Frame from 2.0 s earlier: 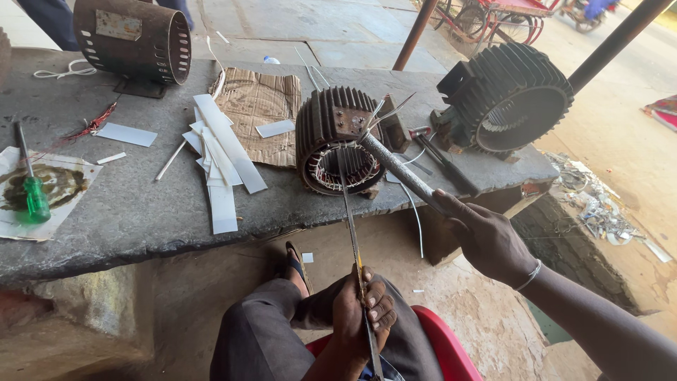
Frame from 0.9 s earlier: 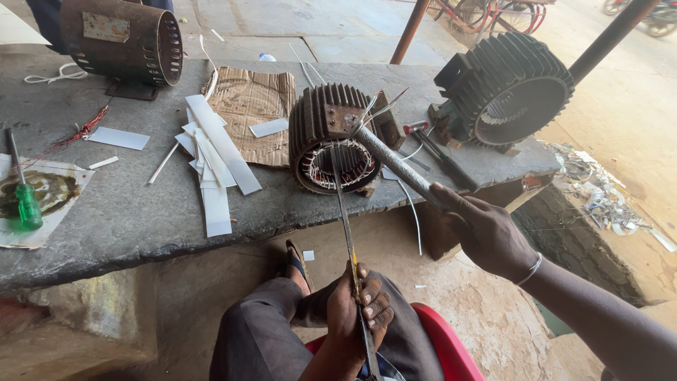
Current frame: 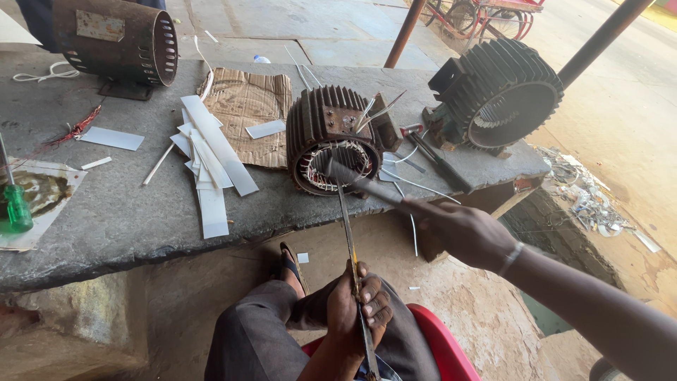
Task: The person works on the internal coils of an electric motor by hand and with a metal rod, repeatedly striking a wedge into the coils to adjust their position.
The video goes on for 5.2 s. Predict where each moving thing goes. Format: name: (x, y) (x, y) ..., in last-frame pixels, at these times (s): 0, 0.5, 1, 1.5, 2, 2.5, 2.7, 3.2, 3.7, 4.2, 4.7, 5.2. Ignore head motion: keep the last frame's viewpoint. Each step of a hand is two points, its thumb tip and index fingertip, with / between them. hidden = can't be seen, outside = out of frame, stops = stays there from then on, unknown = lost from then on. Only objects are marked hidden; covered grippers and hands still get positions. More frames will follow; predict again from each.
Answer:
thick round metal rod: (394, 199) (409, 172) (398, 179) (394, 193) (388, 204) (393, 207) (400, 194) (417, 191) (405, 188) (410, 186) (415, 182) (395, 198)
long flat metal blade with yellow mark: (352, 255) (362, 248) (351, 253) (356, 255) (353, 262) (352, 263) (352, 260) (368, 263) (358, 264) stops
left hand: (350, 264)/(364, 271) (359, 260)/(374, 275) (348, 257)/(361, 264) (353, 260)/(366, 266) (350, 265)/(363, 273) (349, 264)/(362, 272) (348, 260)/(360, 268) (356, 262)/(379, 296) (350, 268)/(366, 281) (346, 265)/(364, 272) (350, 259)/(367, 267) (350, 256)/(365, 267)
right hand: (426, 227)/(406, 197) (442, 214)/(428, 176) (434, 215)/(415, 188) (429, 220)/(410, 191) (423, 228)/(400, 201) (430, 230)/(408, 202) (431, 230)/(416, 199) (450, 230)/(435, 197) (437, 230)/(420, 205) (446, 225)/(430, 190) (451, 223)/(436, 185) (434, 221)/(408, 195)

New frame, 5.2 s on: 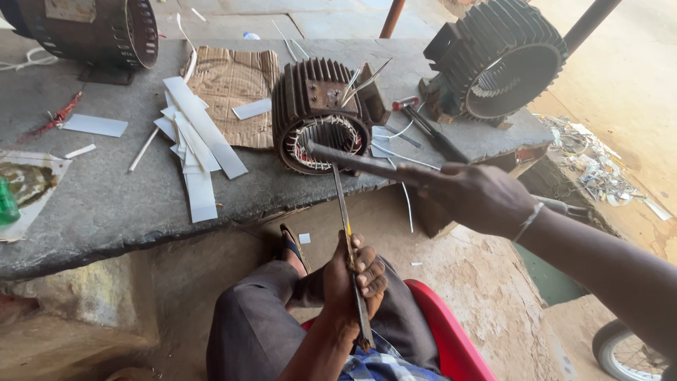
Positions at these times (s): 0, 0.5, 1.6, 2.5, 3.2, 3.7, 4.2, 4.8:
thick round metal rod: (385, 171) (385, 159) (389, 157) (391, 140) (382, 143) (388, 144) (401, 149) (393, 138)
long flat metal blade with yellow mark: (349, 236) (352, 237) (349, 227) (353, 233) (353, 226) (359, 225) (356, 234) (359, 234)
left hand: (342, 232)/(357, 242) (351, 243)/(363, 252) (346, 225)/(358, 234) (347, 232)/(361, 240) (351, 226)/(362, 237) (356, 228)/(368, 238) (341, 237)/(373, 235) (342, 235)/(374, 236)
right hand: (425, 195)/(399, 168) (428, 190)/(403, 160) (431, 194)/(408, 168) (443, 179)/(414, 144) (434, 175)/(402, 149) (436, 174)/(406, 149) (450, 182)/(421, 146) (449, 172)/(416, 136)

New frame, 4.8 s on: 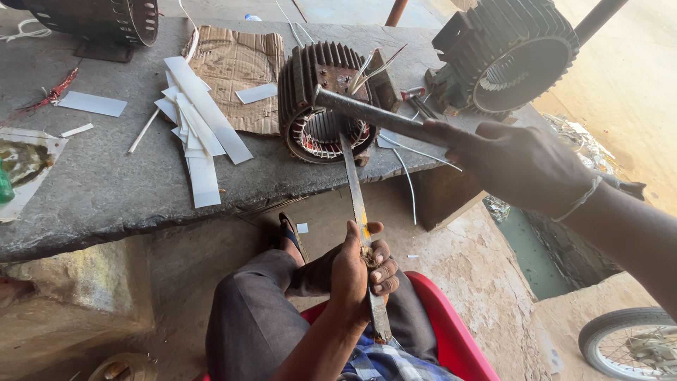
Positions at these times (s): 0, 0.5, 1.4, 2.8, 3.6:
thick round metal rod: (404, 126) (396, 122) (395, 124) (392, 149) (370, 141)
long flat metal blade with yellow mark: (363, 224) (363, 225) (362, 224) (364, 226) (367, 239)
left hand: (345, 225)/(378, 227) (348, 226)/(379, 228) (345, 226)/(377, 226) (348, 222)/(377, 228) (352, 242)/(383, 247)
right hand: (460, 163)/(428, 125) (452, 165)/(423, 117) (452, 165)/(423, 121) (453, 153)/(398, 140) (431, 158)/(391, 140)

